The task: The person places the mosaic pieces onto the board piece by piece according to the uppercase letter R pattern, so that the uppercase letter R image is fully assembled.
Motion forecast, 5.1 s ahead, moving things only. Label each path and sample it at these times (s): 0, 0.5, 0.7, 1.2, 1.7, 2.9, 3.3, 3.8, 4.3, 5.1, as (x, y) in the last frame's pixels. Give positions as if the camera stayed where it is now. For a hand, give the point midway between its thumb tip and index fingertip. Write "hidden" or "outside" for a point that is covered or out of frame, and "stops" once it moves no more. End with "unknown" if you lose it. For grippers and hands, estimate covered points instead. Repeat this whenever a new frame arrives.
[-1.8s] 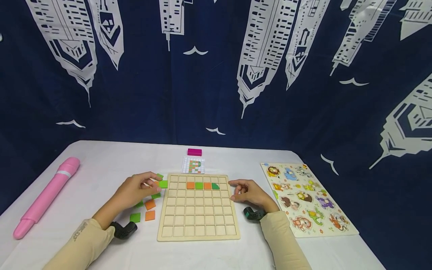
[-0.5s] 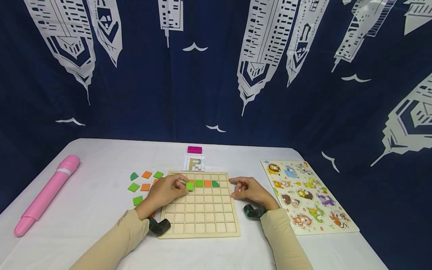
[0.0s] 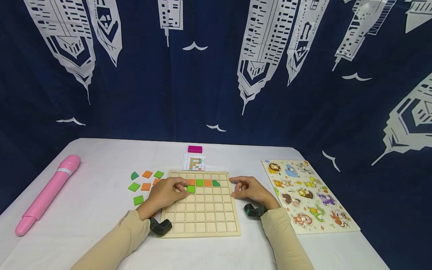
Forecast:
orange square tile: (151, 213) (151, 213) (151, 213) (151, 213) (151, 213) (151, 213) (151, 213) (151, 213) (153, 208) (175, 189)
left hand: (193, 190) (193, 190) (193, 190) (192, 186) (179, 181) (155, 205) (153, 214) (153, 215) (156, 209) (177, 192)

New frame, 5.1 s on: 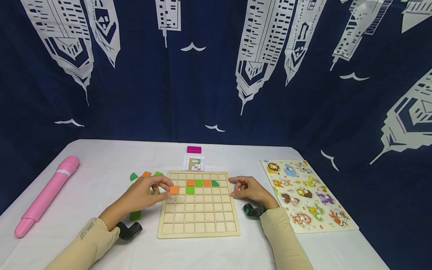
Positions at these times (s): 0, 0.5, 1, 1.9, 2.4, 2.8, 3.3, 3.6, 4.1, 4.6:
orange square tile: (174, 190) (190, 186) (187, 190) (189, 197) stops
left hand: (176, 192) (192, 188) (188, 191) (190, 198) (192, 199) (191, 199) (176, 189) (155, 177) (138, 175) (135, 186)

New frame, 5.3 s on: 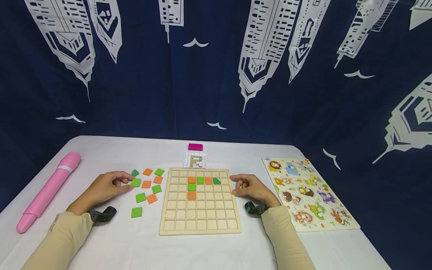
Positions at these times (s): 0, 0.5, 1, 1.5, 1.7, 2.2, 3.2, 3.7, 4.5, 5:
light green square tile: (136, 183) (135, 179) (133, 173) (150, 172) (161, 173) (192, 176) (200, 181) (201, 193) stops
left hand: (138, 184) (137, 180) (135, 174) (154, 173) (165, 174) (193, 177) (203, 183) (203, 194) (203, 196) (206, 191)

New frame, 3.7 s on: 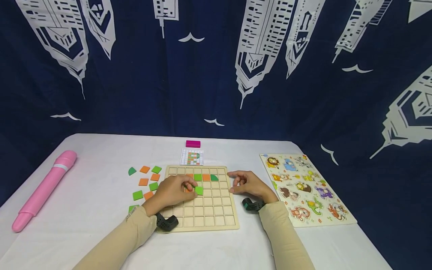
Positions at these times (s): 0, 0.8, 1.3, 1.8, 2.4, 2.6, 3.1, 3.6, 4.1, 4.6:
left hand: (201, 191) (200, 193) (203, 188) (191, 179) (152, 176) (150, 175) (144, 179) (144, 183) (143, 182) (141, 175)

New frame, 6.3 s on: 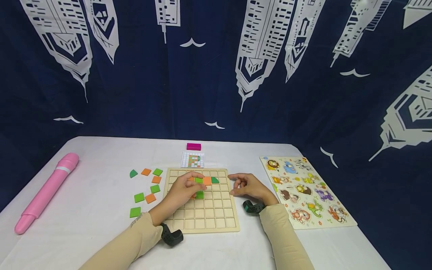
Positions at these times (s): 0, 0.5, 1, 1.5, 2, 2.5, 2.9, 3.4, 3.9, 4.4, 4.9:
orange square tile: (207, 181) (208, 186) (209, 190) (208, 194) stops
left hand: (209, 182) (211, 187) (211, 190) (209, 194) (210, 195) (212, 192) (207, 182) (163, 154) (138, 155) (135, 164) (137, 173)

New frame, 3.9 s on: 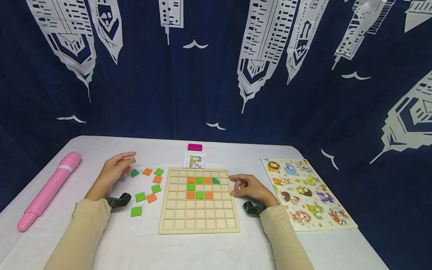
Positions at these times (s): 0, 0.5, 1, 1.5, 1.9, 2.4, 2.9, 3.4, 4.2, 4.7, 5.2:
dark green quarter-circle tile: (134, 173) (134, 173) (135, 173) (131, 170) (131, 168) (147, 160) (172, 161) (200, 173) (219, 185) (219, 193) (218, 194)
left hand: (139, 155) (137, 163) (139, 172) (136, 170) (135, 167) (153, 158) (177, 163) (204, 174) (224, 187) (222, 194) (221, 195)

